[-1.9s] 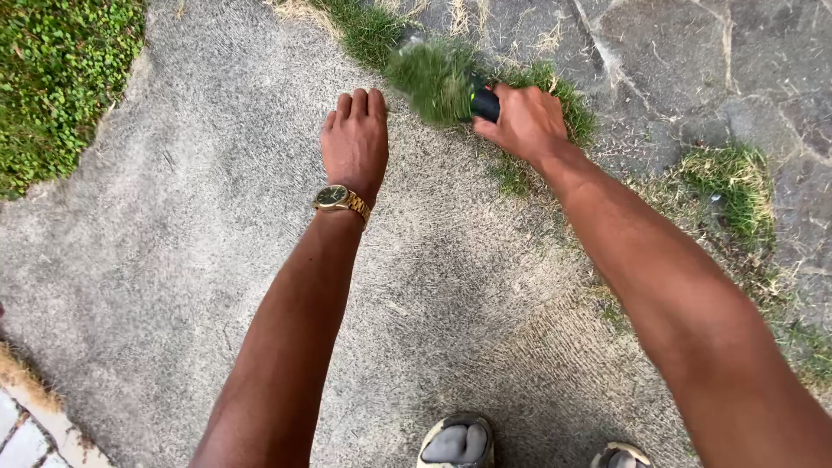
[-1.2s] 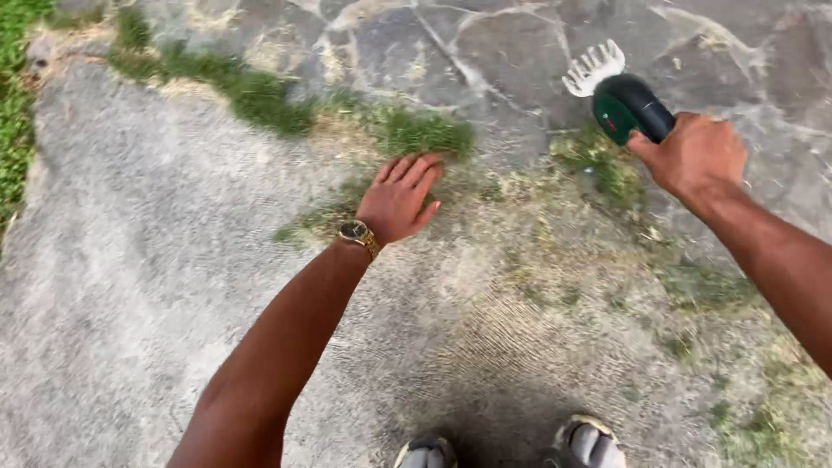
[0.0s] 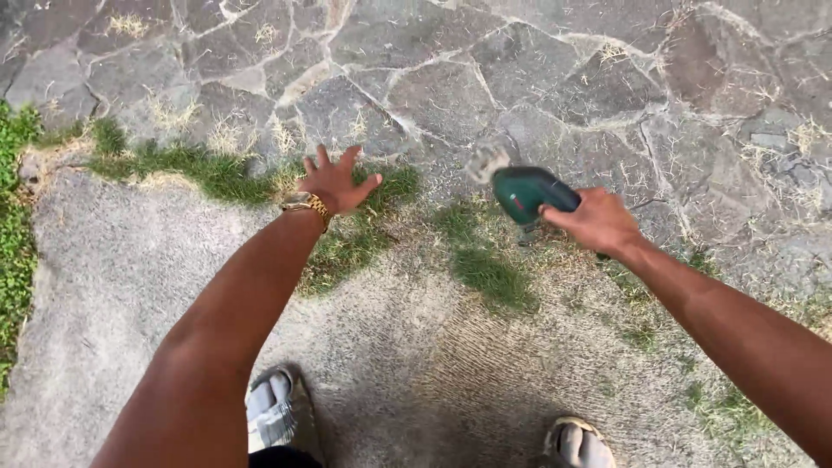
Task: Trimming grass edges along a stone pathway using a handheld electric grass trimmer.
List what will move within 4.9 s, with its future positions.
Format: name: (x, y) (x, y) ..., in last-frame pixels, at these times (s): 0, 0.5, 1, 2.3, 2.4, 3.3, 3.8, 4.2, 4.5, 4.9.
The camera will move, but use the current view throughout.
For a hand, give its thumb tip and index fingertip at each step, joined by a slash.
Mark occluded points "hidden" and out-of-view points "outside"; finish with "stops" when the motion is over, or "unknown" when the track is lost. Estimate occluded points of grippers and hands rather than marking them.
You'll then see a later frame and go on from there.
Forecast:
green and black cordless grass trimmer: (530, 192) (527, 175) (548, 179) (537, 172) (535, 183) (518, 201) (499, 199) (481, 201) (466, 206) (447, 201)
large bunch of green grass: (491, 273) (465, 265) (425, 262) stops
left hand: (383, 176)/(356, 145) (445, 303)/(451, 284) (447, 238)/(453, 214) (383, 164)/(397, 140) (345, 128)/(345, 98) (362, 166)/(369, 150) (350, 166)/(352, 154) (316, 151)/(339, 144) (321, 150)/(333, 140) (315, 149)/(331, 140)
right hand: (545, 214)/(565, 224) (533, 202)/(558, 215) (548, 207)/(570, 221) (548, 192)/(579, 197) (553, 201)/(575, 203) (535, 213)/(545, 208) (519, 212)/(525, 200) (503, 211)/(511, 201) (487, 217)/(495, 207) (467, 217)/(472, 209)

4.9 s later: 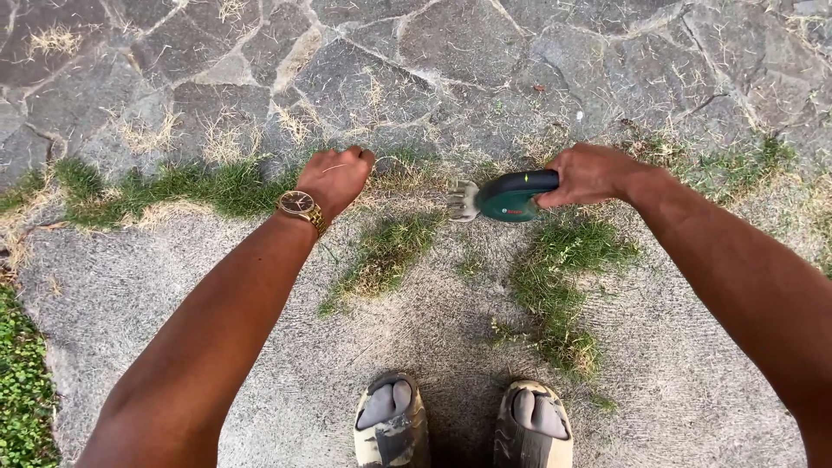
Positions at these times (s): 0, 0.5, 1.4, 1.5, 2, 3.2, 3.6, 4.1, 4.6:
green and black cordless grass trimmer: (510, 195) (475, 189) (479, 191) (494, 191) (518, 205) (490, 189) (491, 181) (462, 179) (452, 174)
left hand: (344, 177)/(357, 161) (325, 172)/(324, 158) (313, 186)/(314, 179) (316, 187)/(324, 182) (396, 170)/(409, 150) (418, 139)/(420, 139) (332, 148)/(322, 111) (294, 162)/(287, 142) (297, 174)/(289, 161)
right hand: (542, 208)/(537, 196) (505, 202)/(502, 187) (510, 208)/(511, 188) (524, 206)/(527, 183) (548, 219)/(549, 202) (522, 205)/(522, 179) (521, 207)/(529, 184) (493, 198)/(501, 174) (480, 191)/(489, 167)

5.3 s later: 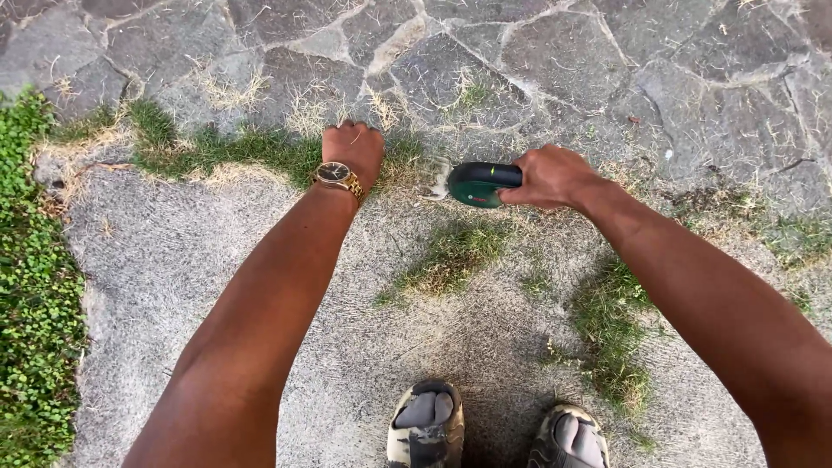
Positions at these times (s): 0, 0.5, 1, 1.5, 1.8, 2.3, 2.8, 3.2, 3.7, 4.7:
green and black cordless grass trimmer: (478, 182) (466, 173) (441, 173) (425, 182) (505, 155) (523, 161) (500, 180) (530, 164) (581, 132) (544, 136)
left hand: (369, 154)/(366, 146) (363, 139)/(358, 123) (371, 98)/(369, 82) (386, 72)/(381, 53) (410, 148)/(402, 132) (357, 192)/(351, 186) (457, 201)/(424, 129) (423, 160)/(410, 129) (497, 214)/(511, 206) (441, 204)/(431, 166)
right hand: (506, 202)/(515, 183) (493, 191)/(500, 169) (470, 192)/(476, 175) (457, 197)/(470, 174) (532, 198)/(567, 172) (568, 188)/(564, 150) (529, 220)/(549, 181) (559, 211)/(583, 172) (596, 170)/(633, 158) (573, 168)/(593, 152)

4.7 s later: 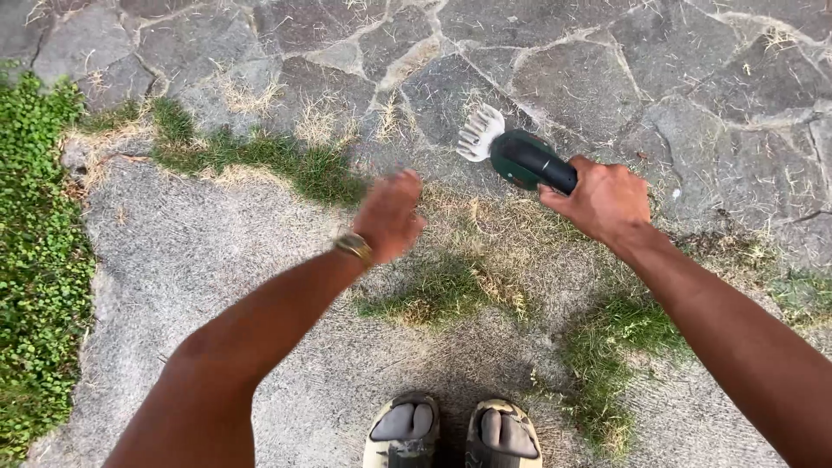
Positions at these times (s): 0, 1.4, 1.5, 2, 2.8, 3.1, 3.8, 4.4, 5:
green and black cordless grass trimmer: (524, 159) (488, 222) (483, 221) (463, 208) (418, 178) (407, 199) (418, 204) (383, 212) (378, 210)
left hand: (421, 218)/(414, 180) (335, 200)/(338, 175) (332, 199)/(338, 176) (322, 198)/(332, 181) (300, 203)/(308, 189) (245, 147)/(245, 134) (233, 212)/(258, 207) (258, 169)/(246, 169) (250, 164)/(243, 137)
right hand: (549, 192)/(571, 178) (514, 245)/(534, 227) (507, 246)/(522, 228) (488, 232)/(501, 212) (451, 189)/(449, 171) (438, 213)/(445, 199) (445, 222)/(455, 196) (400, 238)/(414, 216) (390, 230)/(408, 217)

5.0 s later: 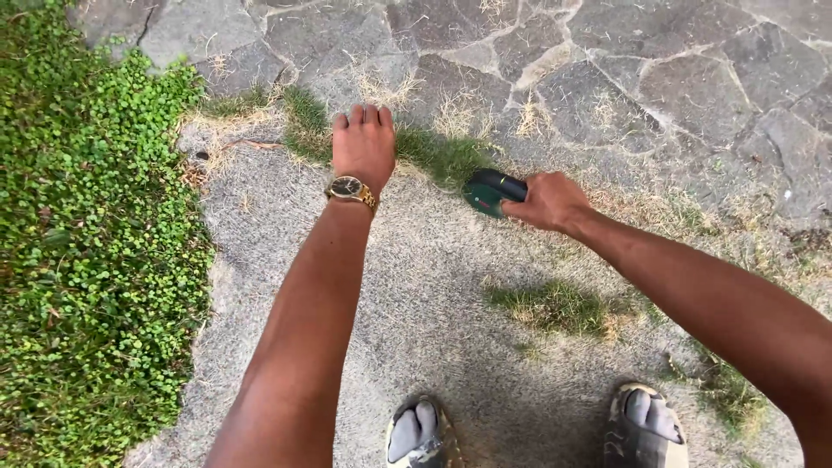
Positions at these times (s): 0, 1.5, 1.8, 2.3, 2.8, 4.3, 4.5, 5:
green and black cordless grass trimmer: (491, 191) (458, 149) (455, 145) (448, 138) (440, 130) (452, 220) (534, 175) (527, 186)
tuft of green and dry grass: (449, 157) (418, 143) (418, 145) (414, 144) (410, 150) (415, 269) (440, 235) (440, 235)
left hand: (382, 135)/(379, 109) (331, 164)/(325, 149) (331, 166)/(325, 149) (327, 164)/(322, 149) (323, 162)/(319, 147) (318, 151)/(317, 137) (355, 159)/(355, 146) (370, 167)/(376, 147)
right hand: (508, 209)/(518, 199) (477, 166)/(492, 153) (475, 160)/(490, 148) (468, 151)/(486, 143) (462, 141)/(472, 128) (499, 224)/(492, 207) (565, 197)/(569, 173) (553, 201)/(567, 188)

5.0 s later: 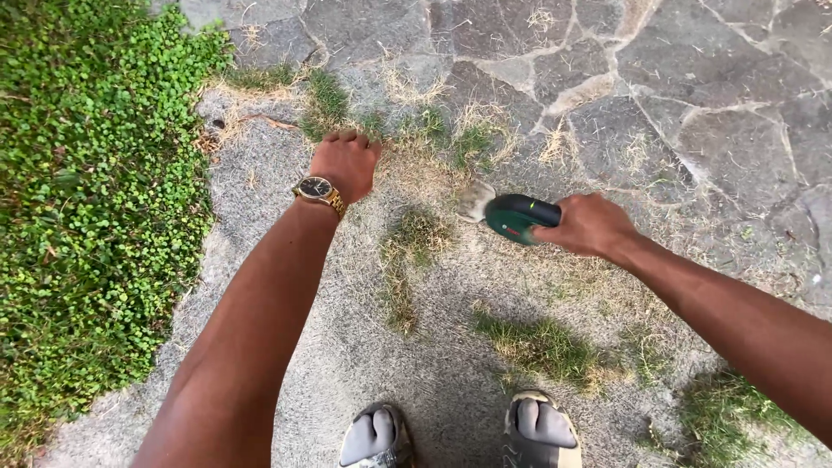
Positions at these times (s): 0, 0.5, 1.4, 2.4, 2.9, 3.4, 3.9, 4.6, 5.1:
green and black cordless grass trimmer: (516, 217) (552, 223) (498, 218) (515, 211) (500, 198) (478, 185) (465, 175) (452, 168) (446, 156)
left hand: (362, 167)/(373, 148) (352, 171)/(359, 151) (346, 169)/(358, 153) (340, 175)/(349, 164) (343, 176)/(350, 167) (340, 178)/(349, 167) (334, 176)/(343, 169) (331, 178)/(341, 169) (328, 174)/(335, 168)
right hand: (537, 238)/(557, 227) (569, 255)/(587, 233) (512, 241)/(528, 234) (534, 229)/(547, 217) (523, 219)/(536, 206) (499, 206)/(514, 196) (484, 195)/(503, 186) (472, 186)/(489, 173) (464, 174)/(484, 165)

